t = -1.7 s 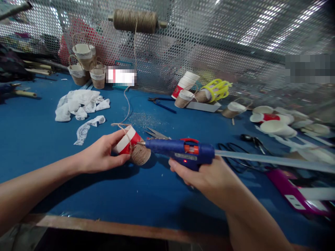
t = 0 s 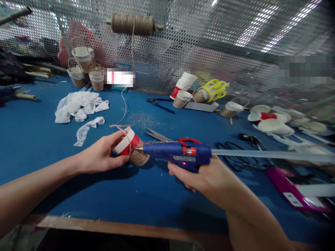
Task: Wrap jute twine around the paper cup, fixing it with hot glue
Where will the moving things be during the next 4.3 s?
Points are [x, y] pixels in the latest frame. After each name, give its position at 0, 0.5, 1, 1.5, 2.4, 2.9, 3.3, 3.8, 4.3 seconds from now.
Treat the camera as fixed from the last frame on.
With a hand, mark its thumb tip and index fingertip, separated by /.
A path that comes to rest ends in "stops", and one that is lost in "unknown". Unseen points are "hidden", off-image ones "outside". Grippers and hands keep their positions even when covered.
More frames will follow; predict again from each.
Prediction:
red and white paper cup partly wrapped in twine: [132, 147] [133, 146] [133, 146] [134, 151] [138, 159] stops
blue hot glue gun: hidden [186, 118] [163, 121] [171, 126] stops
jute twine strand: [118, 125] [118, 125] [118, 125] [113, 126] [145, 126] [148, 126] [144, 127] [142, 127] [140, 127]
left hand: [131, 158]/[134, 146] [131, 154]/[134, 143] [129, 154]/[132, 145] [129, 157]/[132, 150] [134, 165]/[139, 158] [133, 165]/[138, 159] [132, 168]/[138, 160] [131, 167]/[138, 162] [132, 164]/[138, 162]

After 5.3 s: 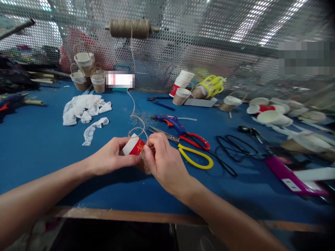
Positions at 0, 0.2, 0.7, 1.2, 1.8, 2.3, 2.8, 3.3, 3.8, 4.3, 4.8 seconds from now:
red and white paper cup partly wrapped in twine: [138, 150] [137, 151] [140, 154] [142, 155] [140, 154] [141, 156] [141, 151] [139, 150] [145, 154] [144, 150] [144, 149]
jute twine strand: [140, 128] [140, 127] [141, 127] [142, 127] [143, 127] [142, 128] [142, 127] [135, 125] [121, 99] [125, 117] [125, 117]
left hand: [143, 160]/[142, 154] [145, 166]/[141, 155] [145, 166]/[141, 158] [144, 166]/[142, 159] [143, 165]/[141, 157] [143, 167]/[142, 158] [144, 159]/[143, 158] [144, 160]/[143, 159] [147, 160]/[148, 156] [144, 156]/[144, 152] [142, 156]/[143, 158]
right hand: [147, 146]/[147, 149] [148, 146]/[146, 149] [151, 142]/[150, 146] [150, 142]/[149, 145] [152, 142]/[152, 144] [150, 143]/[149, 146] [150, 143]/[151, 148] [147, 146]/[145, 149] [118, 103]/[124, 109] [163, 110]/[164, 114] [168, 122]/[170, 120]

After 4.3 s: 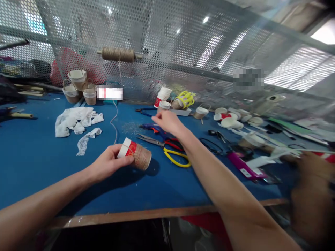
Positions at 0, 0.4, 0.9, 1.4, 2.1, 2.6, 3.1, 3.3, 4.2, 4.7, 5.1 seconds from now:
red and white paper cup partly wrapped in twine: [136, 154] [135, 153] [132, 148] [129, 148] stops
blue hot glue gun: [155, 128] [156, 125] [170, 136] [165, 148] [164, 152] [164, 151] [166, 149] [166, 148] [165, 150] [165, 150] [164, 152]
left hand: [136, 159]/[136, 156] [134, 159]/[135, 161] [131, 153]/[133, 153] [131, 152]/[132, 153] [130, 152]/[132, 154] [130, 153]/[131, 154] [130, 155]/[131, 154] [129, 155]/[129, 156] stops
right hand: [149, 120]/[150, 123] [154, 129]/[156, 128] [160, 147]/[158, 149] [159, 157]/[158, 159] [161, 156]/[158, 159] [162, 154]/[159, 161] [162, 155]/[160, 159] [160, 157]/[160, 159] [162, 156]/[159, 161] stops

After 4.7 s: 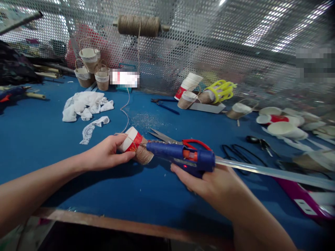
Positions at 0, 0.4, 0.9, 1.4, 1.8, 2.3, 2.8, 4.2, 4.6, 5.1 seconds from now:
red and white paper cup partly wrapped in twine: [137, 145] [135, 146] [138, 146] [136, 145] [136, 146] [135, 145] [137, 146] [138, 147] [138, 148] [138, 156]
blue hot glue gun: [185, 156] [183, 160] [184, 149] [179, 153] [176, 157] [176, 159] [182, 149] [181, 136] [176, 116] [180, 119]
left hand: [136, 153]/[137, 154] [136, 154]/[136, 157] [134, 155]/[129, 161] [134, 154]/[132, 158] [133, 154]/[133, 156] [133, 154]/[131, 159] [134, 155]/[128, 160] [134, 154]/[126, 158] [134, 156]/[126, 160] [135, 160]/[130, 163]
right hand: [179, 164]/[173, 169] [179, 166]/[172, 170] [171, 159]/[177, 167] [171, 164]/[176, 172] [171, 166]/[178, 176] [172, 166]/[178, 176] [174, 160]/[176, 163] [171, 145]/[175, 152] [174, 118]/[175, 123] [127, 140]/[131, 144]

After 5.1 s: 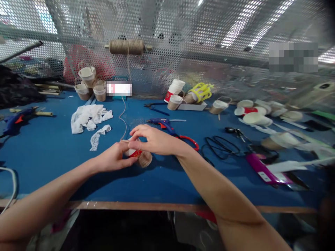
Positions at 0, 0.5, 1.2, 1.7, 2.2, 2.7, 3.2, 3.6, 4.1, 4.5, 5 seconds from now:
red and white paper cup partly wrapped in twine: [139, 155] [142, 154] [143, 155] [143, 155] [143, 155] [143, 153] [141, 153] [142, 153] [138, 153] [134, 150] [135, 150]
jute twine strand: [125, 128] [137, 127] [140, 129] [142, 130] [143, 130] [143, 131] [142, 129] [142, 129] [140, 130] [131, 133] [130, 133]
left hand: [137, 158]/[134, 161] [138, 158]/[138, 157] [139, 161]/[141, 158] [138, 160]/[141, 157] [137, 161]/[138, 162] [139, 167]/[140, 159] [138, 160]/[140, 157] [138, 160]/[140, 157] [141, 161]/[140, 157] [139, 157]/[139, 157] [139, 156]/[140, 155]
right hand: [130, 143]/[133, 146] [146, 137]/[147, 137] [149, 139]/[150, 141] [148, 141]/[150, 143] [148, 140]/[150, 144] [148, 139]/[149, 145] [148, 140]/[149, 144] [148, 140]/[149, 144] [145, 145]/[146, 148] [141, 150]/[141, 152] [143, 148]/[138, 148]

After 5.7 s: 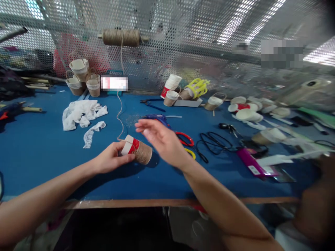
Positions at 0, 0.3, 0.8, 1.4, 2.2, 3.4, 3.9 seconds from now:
red and white paper cup partly wrapped in twine: [138, 150] [138, 149] [135, 145] [131, 141] [130, 141] [132, 142] [133, 143]
blue hot glue gun: [160, 119] [160, 120] [170, 122] [164, 145] [162, 149] [166, 144] [166, 142]
left hand: [136, 155]/[136, 157] [136, 155]/[137, 157] [134, 152]/[133, 156] [131, 146]/[133, 149] [131, 146]/[130, 151] [131, 149]/[132, 151] [130, 150]/[132, 151]
right hand: [146, 130]/[139, 121] [158, 117]/[159, 114] [161, 130]/[162, 129] [156, 152]/[165, 156] [155, 155]/[162, 157] [158, 153]/[168, 160] [159, 150]/[163, 156]

